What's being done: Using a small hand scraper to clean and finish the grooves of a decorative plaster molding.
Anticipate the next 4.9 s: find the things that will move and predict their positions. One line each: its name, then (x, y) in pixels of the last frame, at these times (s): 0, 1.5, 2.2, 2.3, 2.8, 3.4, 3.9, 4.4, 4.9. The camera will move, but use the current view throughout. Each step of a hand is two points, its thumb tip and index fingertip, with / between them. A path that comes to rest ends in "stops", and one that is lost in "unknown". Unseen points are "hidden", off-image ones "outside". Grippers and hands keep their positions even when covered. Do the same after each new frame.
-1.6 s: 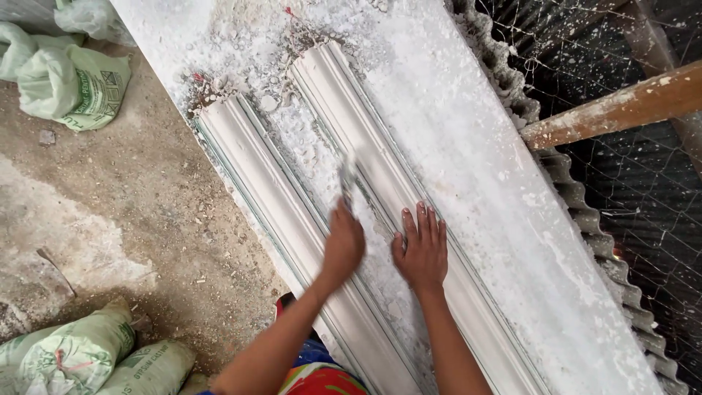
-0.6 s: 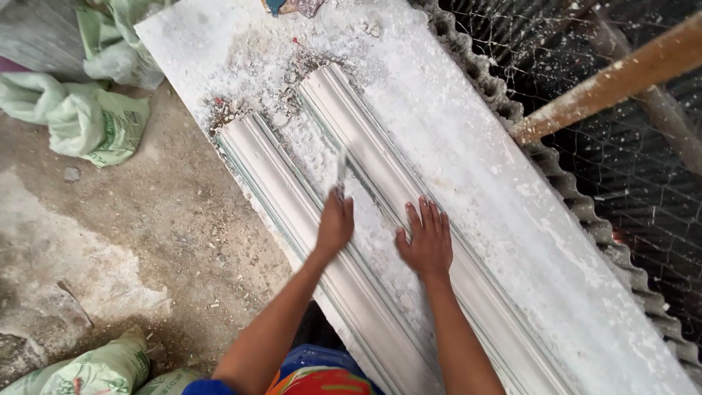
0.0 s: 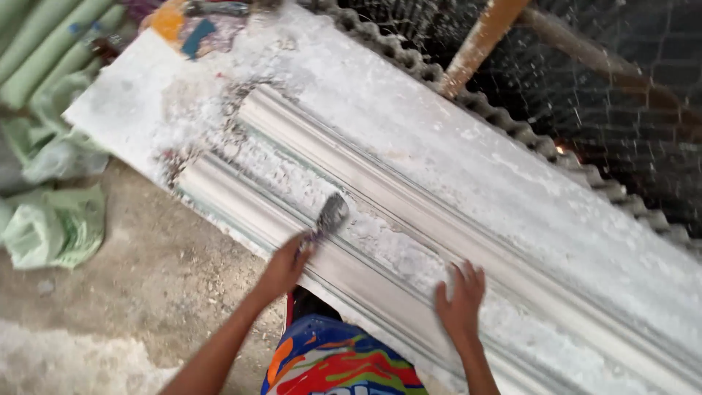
metal hand scraper with purple handle: (324, 225) (347, 192) (358, 196) (379, 213) (462, 260) (576, 342) (572, 341) outside outside
left hand: (313, 248)/(312, 231) (318, 196)/(332, 198) (330, 199)/(338, 202) (352, 217)/(359, 220) (432, 268)/(444, 268) (552, 349)/(556, 346) (548, 347)/(555, 341) outside outside
right hand: (443, 283)/(450, 266) (425, 324)/(490, 342) (426, 326)/(492, 346) (426, 327)/(493, 347) (430, 327)/(497, 348) (473, 374)/(534, 387) outside outside outside

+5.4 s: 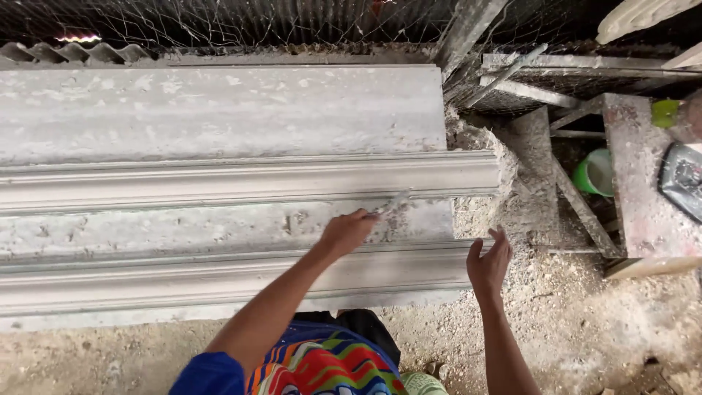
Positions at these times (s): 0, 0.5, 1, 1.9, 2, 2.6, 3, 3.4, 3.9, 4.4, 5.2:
metal hand scraper with purple handle: (383, 208) (472, 203) (492, 205) (486, 204) (487, 210) (440, 218) (472, 218) (472, 208) (402, 252) (108, 373) outside
left hand: (370, 229)/(375, 220) (459, 228)/(463, 221) (482, 226)/(489, 219) (468, 232)/(479, 223) (463, 230)/(480, 219) (425, 224)/(431, 225) (467, 226)/(468, 215) (456, 209)/(452, 213) (406, 261)/(403, 244) outside outside
right hand: (480, 241)/(497, 225) (486, 231)/(495, 220) (489, 237)/(502, 218) (488, 238)/(504, 220) (488, 238)/(506, 221) (491, 240)/(507, 225) (492, 240)/(502, 227) (496, 242)/(509, 229) (492, 242)/(502, 225) (232, 302)/(233, 291) outside

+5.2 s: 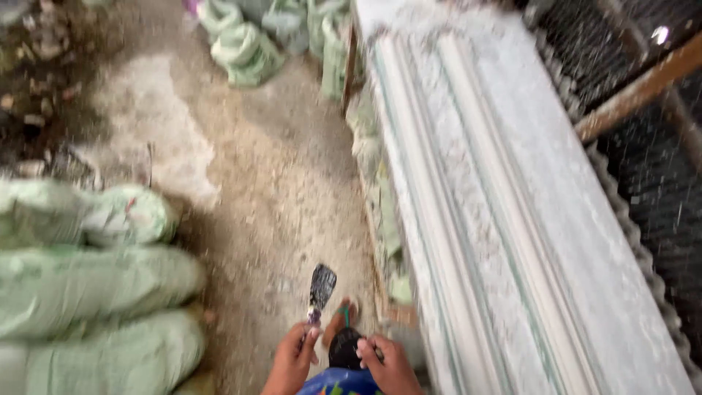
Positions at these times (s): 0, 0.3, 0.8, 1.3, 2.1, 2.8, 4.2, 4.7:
metal hand scraper with purple handle: (318, 298) (373, 181) (467, 96) (496, 73) (506, 34) (482, 61) (580, 282) (586, 305)
left hand: (314, 332)/(320, 340) (362, 201)/(368, 213) (451, 89)/(460, 94) (479, 77)/(488, 76) (516, 9)/(494, 25) (479, 55)/(484, 67) (571, 284)/(572, 283) (582, 293)/(574, 296)
right hand: (361, 342)/(363, 359) (409, 220)/(407, 228) (456, 96)/(450, 107) (504, 73)/(502, 71) (505, 33)/(505, 41) (502, 220)/(541, 232) (502, 242)/(538, 259) outside

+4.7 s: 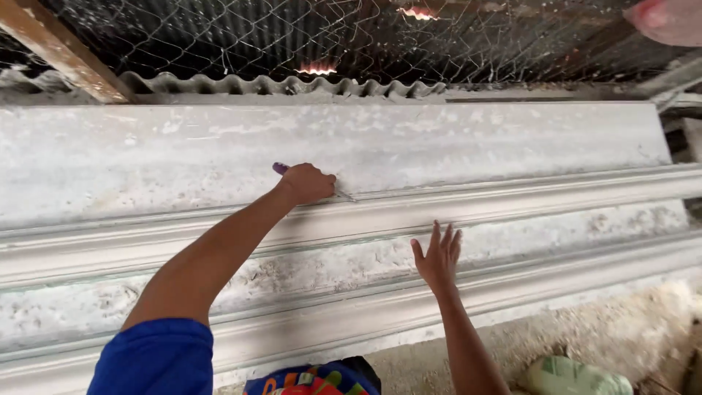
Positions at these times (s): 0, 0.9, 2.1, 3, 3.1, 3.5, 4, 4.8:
metal hand scraper with purple handle: (327, 187) (330, 183) (421, 173) (425, 175) (409, 177) (431, 181) (384, 179) (437, 182)
left hand: (315, 188)/(318, 192) (326, 189)/(328, 192) (425, 180)/(431, 176) (435, 185)/(428, 179) (405, 190)/(412, 182) (456, 192)/(425, 186) (400, 188)/(386, 185) (431, 189)/(444, 183)
right hand: (411, 241)/(436, 223) (454, 225)/(487, 199) (455, 221)/(488, 198) (567, 207)/(580, 193) (588, 198)/(595, 192) (585, 195)/(595, 191) stops

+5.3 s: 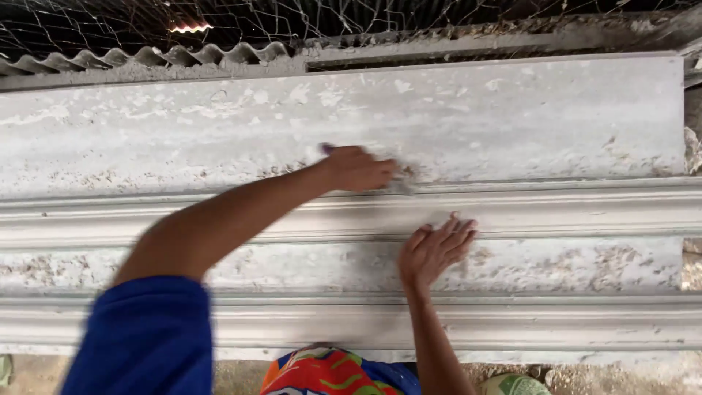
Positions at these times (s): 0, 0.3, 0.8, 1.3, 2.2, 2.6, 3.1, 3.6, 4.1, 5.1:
metal hand scraper with purple handle: (378, 176) (318, 189) (416, 182) (564, 175) outside (666, 125) (330, 241) outside outside outside
left hand: (388, 185)/(388, 171) (312, 200)/(333, 192) (426, 196)/(422, 183) (578, 187)/(570, 175) outside (684, 122)/(646, 116) (351, 251)/(348, 244) outside outside outside
right hand: (428, 228)/(456, 216) (429, 251)/(458, 225) (679, 246)/outside (668, 244)/outside (669, 240)/outside (664, 241)/outside (649, 242)/(674, 226) unknown

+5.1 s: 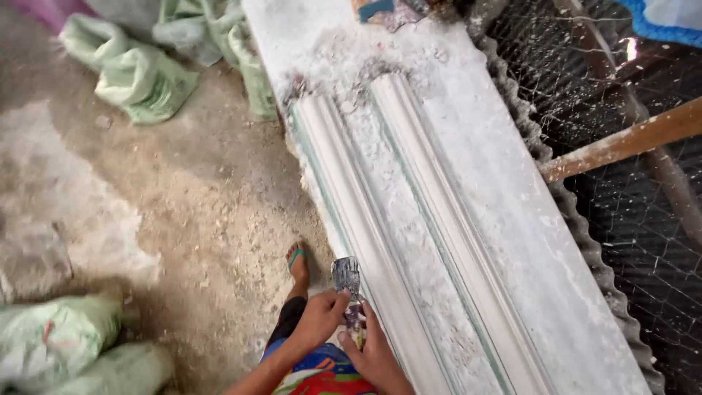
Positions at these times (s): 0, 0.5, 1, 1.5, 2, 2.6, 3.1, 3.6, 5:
metal hand scraper with purple handle: (350, 292) (353, 190) (377, 231) (324, 110) (326, 97) (327, 94) (352, 139) (345, 128) (331, 99)
left hand: (348, 289)/(332, 314) (337, 181)/(350, 170) (364, 217)/(368, 217) (307, 104)/(314, 107) (312, 98)/(319, 99) (312, 93)/(319, 92) (307, 121)/(315, 101) (307, 120)/(316, 100) (302, 113)/(311, 102)
right hand: (346, 332)/(361, 299) (352, 206)/(360, 196) (376, 232)/(380, 226) (321, 114)/(327, 114) (325, 100)/(329, 97) (326, 95)/(329, 95) (350, 140)/(352, 149) (345, 130)/(348, 141) (328, 104)/(332, 114)

